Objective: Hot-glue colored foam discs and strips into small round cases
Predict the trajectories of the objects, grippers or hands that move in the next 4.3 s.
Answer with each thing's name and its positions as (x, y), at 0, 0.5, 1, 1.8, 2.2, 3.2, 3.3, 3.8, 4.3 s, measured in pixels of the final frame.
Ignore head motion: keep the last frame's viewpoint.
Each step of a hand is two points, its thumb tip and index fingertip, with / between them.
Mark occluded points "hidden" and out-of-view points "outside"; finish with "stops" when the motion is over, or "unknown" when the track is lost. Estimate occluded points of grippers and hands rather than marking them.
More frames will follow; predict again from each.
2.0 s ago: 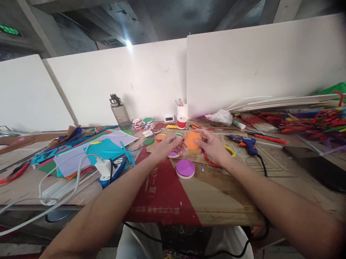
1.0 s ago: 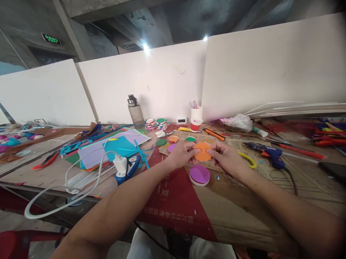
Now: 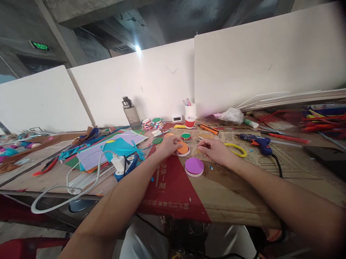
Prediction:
orange-faced round case half: (183, 149) (186, 150) (192, 149) (194, 145) (194, 143) (197, 142) (199, 140) (198, 142) (197, 145)
purple round case half with white rim: (169, 145) (169, 145) (169, 145) (169, 145) (169, 145) (169, 145) (169, 145) (173, 142) (181, 134)
left hand: (182, 145)/(183, 143) (184, 149)/(183, 145) (191, 150)/(194, 144) (196, 147)/(195, 143) (198, 148)/(196, 144) (179, 129)/(180, 132) (172, 127)/(172, 129) (175, 147)/(175, 144) (180, 134)/(183, 134)
right hand: (198, 148)/(199, 151) (198, 151)/(197, 152) (196, 153)/(194, 149) (198, 144)/(197, 143) (197, 147)/(197, 145) (201, 143)/(201, 141) (203, 142)/(202, 138) (202, 144)/(202, 141) (200, 146)/(201, 141)

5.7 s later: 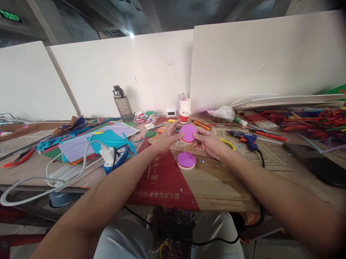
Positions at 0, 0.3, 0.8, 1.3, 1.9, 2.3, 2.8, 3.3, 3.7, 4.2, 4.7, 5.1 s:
purple round case half with white rim: (188, 133) (188, 135) (188, 135) (186, 136) (183, 135) (185, 135) (183, 133) (173, 138) (168, 140) stops
purple round lid with red rim: (187, 160) (187, 160) (187, 160) (187, 160) (187, 160) (187, 160) (187, 160) (187, 160) (187, 161) (190, 145) stops
left hand: (187, 135)/(188, 124) (188, 135)/(194, 138) (188, 135)/(192, 135) (183, 129)/(194, 136) (188, 139)/(189, 132) (187, 138)/(188, 135) (184, 133)/(186, 132) unknown
right hand: (189, 134)/(191, 135) (191, 137)/(190, 132) (186, 145)/(188, 125) (186, 146)/(185, 126) (190, 137)/(187, 136) (190, 139)/(188, 136) (193, 133)/(191, 132) (189, 146)/(184, 135) (185, 173)/(176, 157) (184, 153)/(184, 139) stops

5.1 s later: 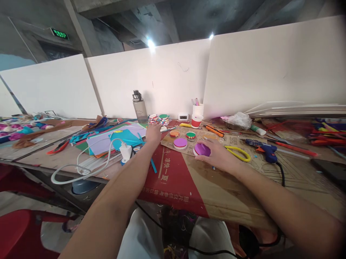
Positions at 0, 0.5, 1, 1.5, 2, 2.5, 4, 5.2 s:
purple round lid with red rim: (202, 150) (203, 150) (202, 150) (193, 153) (190, 152) (190, 152) (190, 151) (192, 145)
left hand: (159, 129)/(162, 126) (164, 134)/(167, 127) (184, 135)/(192, 132) (185, 137)/(190, 136) (185, 139)/(190, 140) (188, 140)/(192, 142) (193, 158)/(196, 144) (193, 154)/(197, 135)
right hand: (196, 157)/(196, 144) (196, 156)/(197, 143) (197, 157)/(197, 142) (189, 160)/(192, 144) (219, 152)/(221, 146) (219, 150)/(220, 143) (219, 148)/(219, 142) (214, 139)/(212, 135)

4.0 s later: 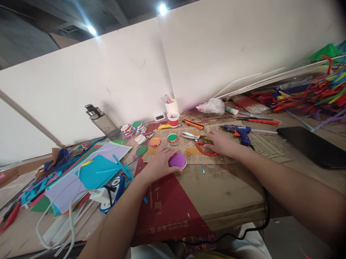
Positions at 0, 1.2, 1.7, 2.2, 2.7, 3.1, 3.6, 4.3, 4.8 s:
purple round lid with red rim: (177, 161) (177, 156) (178, 159) (181, 151) (180, 154) (178, 155) (181, 147) (181, 143) (180, 148)
green and purple round case half: hidden hidden hidden (174, 150) (174, 152) (173, 154) (173, 150) (164, 147) (160, 144)
left hand: (182, 169)/(181, 151) (181, 166)/(179, 143) (186, 170)/(182, 141) (179, 151)/(182, 151) (176, 155)/(177, 151) (175, 156)/(178, 143) (165, 145)/(177, 143) (152, 137)/(170, 143) (149, 136)/(163, 142)
right hand: (203, 145)/(202, 137) (196, 142)/(194, 137) (177, 159)/(175, 152) (181, 152)/(179, 142) (181, 154)/(175, 144) (178, 168)/(172, 143) (178, 159)/(178, 139) (186, 142)/(181, 144) (180, 158)/(177, 143)

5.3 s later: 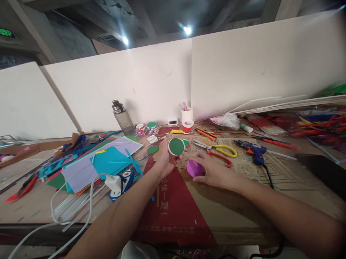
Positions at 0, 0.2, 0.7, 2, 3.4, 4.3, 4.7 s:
purple round lid with red rim: (195, 169) (194, 172) (193, 177) stops
green and purple round case half: (176, 147) (180, 148) (183, 148) (199, 160) (197, 160) (194, 156) (192, 157)
left hand: (168, 136)/(182, 144) (175, 138)/(182, 145) (183, 147)/(182, 138) (204, 171)/(201, 153) (204, 170)/(202, 149) (192, 150)/(198, 151) (196, 156)/(194, 153)
right hand: (194, 181)/(185, 159) (193, 186)/(184, 164) (192, 192)/(183, 169) (204, 144)/(188, 150) (204, 143)/(191, 149) (199, 154)/(199, 153) (200, 156)/(200, 155)

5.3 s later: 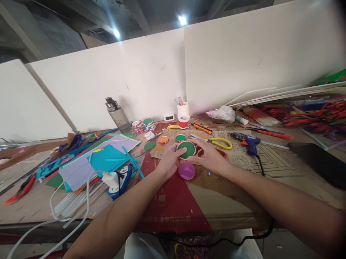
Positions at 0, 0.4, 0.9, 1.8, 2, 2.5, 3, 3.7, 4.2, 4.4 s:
purple round lid with red rim: (187, 170) (187, 170) (187, 170) (190, 150) (189, 150) (189, 151) (187, 150) (187, 149) (188, 151) (188, 147)
green and purple round case half: (186, 150) (180, 146) (167, 140) (181, 148) (182, 151) hidden hidden hidden hidden hidden
left hand: (189, 148)/(186, 146) (185, 144)/(182, 142) (171, 137)/(168, 136) (180, 141)/(186, 136) (182, 140)/(190, 138) (192, 151)/(192, 141) (192, 152)/(190, 142) (188, 144)/(191, 146) (187, 145)/(190, 146) (186, 145)/(188, 145)
right hand: (186, 158)/(185, 141) (194, 146)/(190, 138) (196, 149)/(194, 143) (189, 160)/(188, 139) (187, 160)/(189, 138) (187, 161)/(186, 141) (188, 158)/(187, 141) (192, 148)/(191, 145) (188, 163)/(185, 143) (188, 160)/(187, 138)

